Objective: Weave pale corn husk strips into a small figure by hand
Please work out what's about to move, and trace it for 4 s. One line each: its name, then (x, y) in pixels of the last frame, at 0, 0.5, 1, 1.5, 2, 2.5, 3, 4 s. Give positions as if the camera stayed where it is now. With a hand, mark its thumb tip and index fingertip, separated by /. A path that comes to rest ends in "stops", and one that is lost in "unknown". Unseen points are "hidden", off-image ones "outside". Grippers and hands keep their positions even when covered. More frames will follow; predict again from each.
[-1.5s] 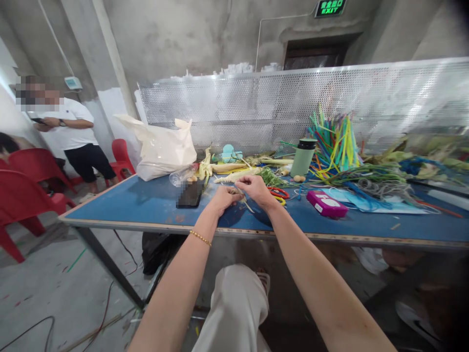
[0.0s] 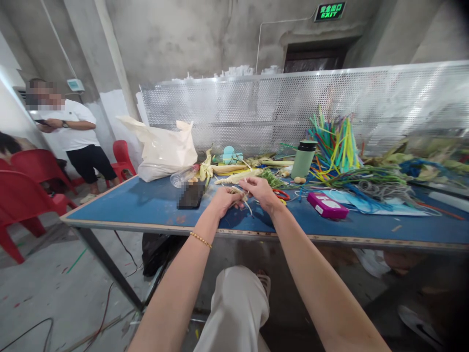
pale corn husk strip weaving: (241, 197) (242, 197) (244, 198) (237, 191) (238, 192) (238, 192) (235, 187) (234, 190)
left hand: (248, 196)/(243, 198) (248, 192)/(240, 197) (252, 197)/(242, 201) (242, 187)/(238, 189) (246, 189)/(239, 192) (246, 188)/(240, 193) (239, 183)/(233, 188) (239, 184)/(233, 185)
right hand: (238, 183)/(243, 189) (237, 185)/(245, 190) (238, 182)/(244, 187) (237, 185)/(242, 189) (238, 183)/(246, 190) (239, 184)/(246, 189) (246, 175)/(248, 184) (231, 193)/(237, 197)

